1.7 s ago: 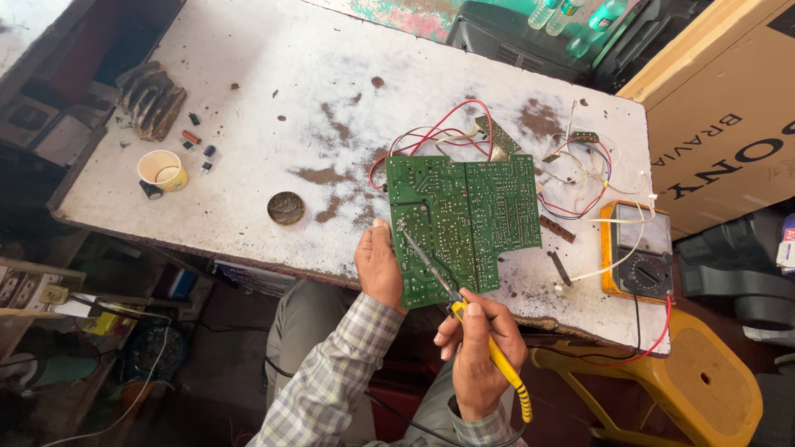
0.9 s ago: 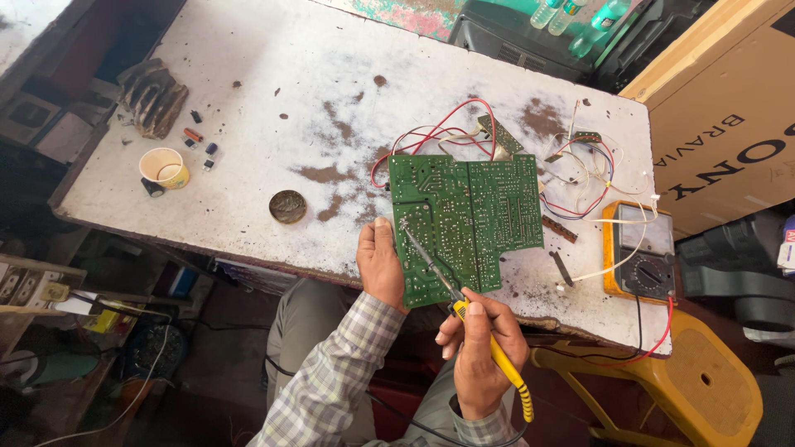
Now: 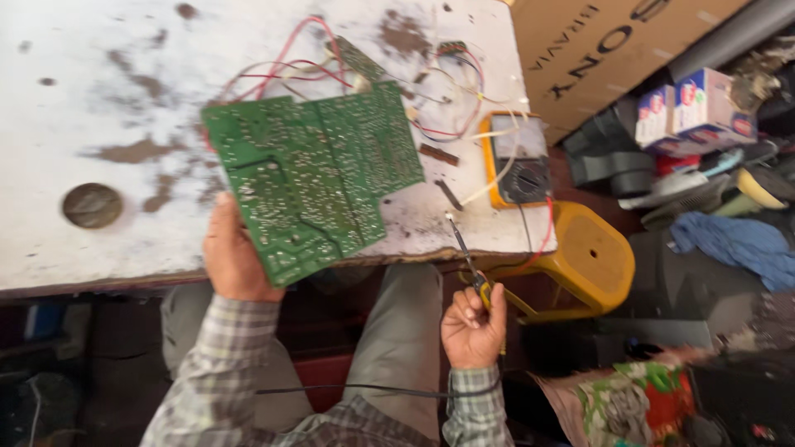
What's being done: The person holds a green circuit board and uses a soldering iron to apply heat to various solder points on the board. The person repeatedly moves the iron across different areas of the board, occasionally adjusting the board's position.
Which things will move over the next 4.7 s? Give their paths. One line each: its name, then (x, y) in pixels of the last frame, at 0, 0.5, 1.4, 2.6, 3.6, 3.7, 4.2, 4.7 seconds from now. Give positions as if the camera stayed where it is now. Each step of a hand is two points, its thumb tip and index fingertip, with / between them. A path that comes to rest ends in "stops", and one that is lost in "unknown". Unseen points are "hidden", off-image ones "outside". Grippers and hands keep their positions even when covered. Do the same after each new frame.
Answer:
yellow soldering iron: (482, 288) (488, 287) (166, 219) (350, 271) stops
left hand: (222, 196)/(255, 184) (223, 197)/(256, 184) (229, 183)/(224, 164) (233, 191)/(258, 193) stops
right hand: (501, 285)/(478, 279) (508, 284)/(485, 274) (112, 208)/(122, 195) (348, 257)/(338, 244) (341, 247)/(330, 236) (345, 246)/(334, 234) (354, 247)/(339, 239) (357, 245)/(342, 239)

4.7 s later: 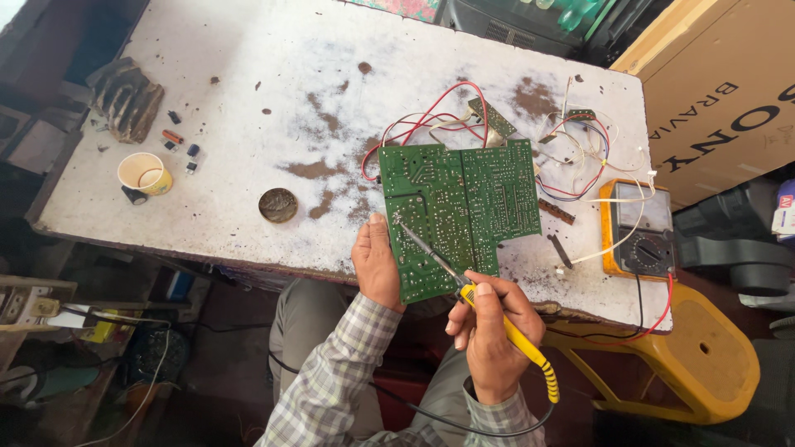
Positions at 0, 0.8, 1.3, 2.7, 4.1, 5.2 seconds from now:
green circuit board: (457, 212) (479, 219) (467, 217) stops
yellow soldering iron: (479, 305) (555, 349) (549, 337) (480, 306) (483, 297) (481, 294)
right hand: (486, 285)/(470, 277) (574, 350)/(557, 340) (560, 328)/(541, 313) (475, 286)/(465, 277) (489, 277)/(472, 273) (488, 273)/(470, 269)

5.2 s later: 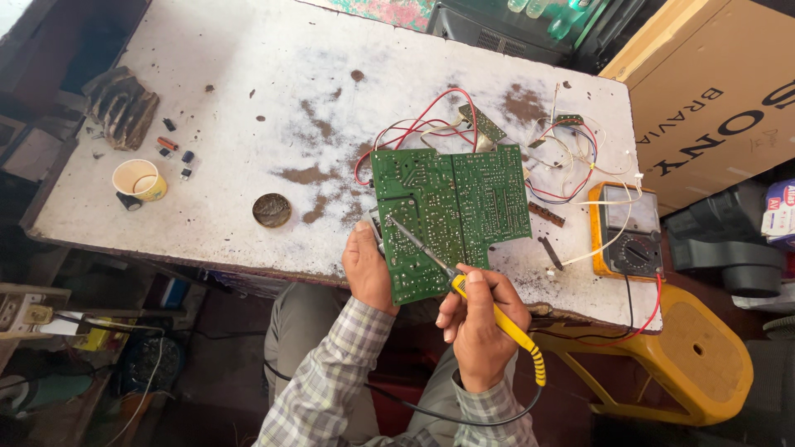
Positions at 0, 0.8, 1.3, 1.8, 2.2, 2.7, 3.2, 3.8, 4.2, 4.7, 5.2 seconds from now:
green circuit board: (450, 216) (469, 202) stops
yellow soldering iron: (471, 294) (579, 364) (603, 380) (571, 368) (546, 384) (547, 377) (550, 370) (553, 368) (551, 367) (560, 353) (599, 371)
silver metal heatsink with chip: (376, 228) (321, 268) (454, 308) (443, 278) (469, 288) (478, 285) (493, 283) (496, 277) (497, 278) (494, 277) (518, 280)
left hand: (360, 223)/(386, 222) (311, 280)/(325, 277) (436, 312)/(449, 309) (437, 271)/(440, 270) (462, 279)/(466, 280) (473, 282)/(469, 285) (494, 285)/(487, 275) (497, 279)/(491, 274) (498, 280)/(493, 276) (495, 281)/(490, 267) (505, 301)/(504, 279)
right hand: (477, 274)/(460, 270) (601, 365)/(579, 353) (624, 380)/(603, 370) (589, 371)/(571, 351) (547, 384)/(550, 364) (550, 378)/(549, 360) (555, 368)/(554, 352) (559, 366)/(558, 350) (554, 364)/(556, 349) (574, 349)/(559, 347) (622, 376)/(601, 358)

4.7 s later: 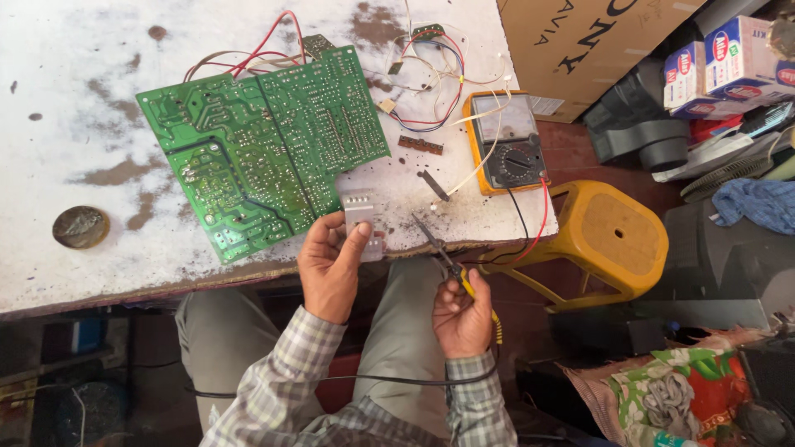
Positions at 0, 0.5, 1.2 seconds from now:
yellow soldering iron: (465, 278) (492, 287) (480, 310)
silver metal heatsink with chip: (361, 223) (383, 220) (383, 239)
left hand: (363, 228)/(357, 213) (375, 246)/(368, 223) (371, 240)/(355, 200)
right hand: (476, 270)/(463, 272) (512, 285)/(492, 273) (495, 311)/(484, 294)

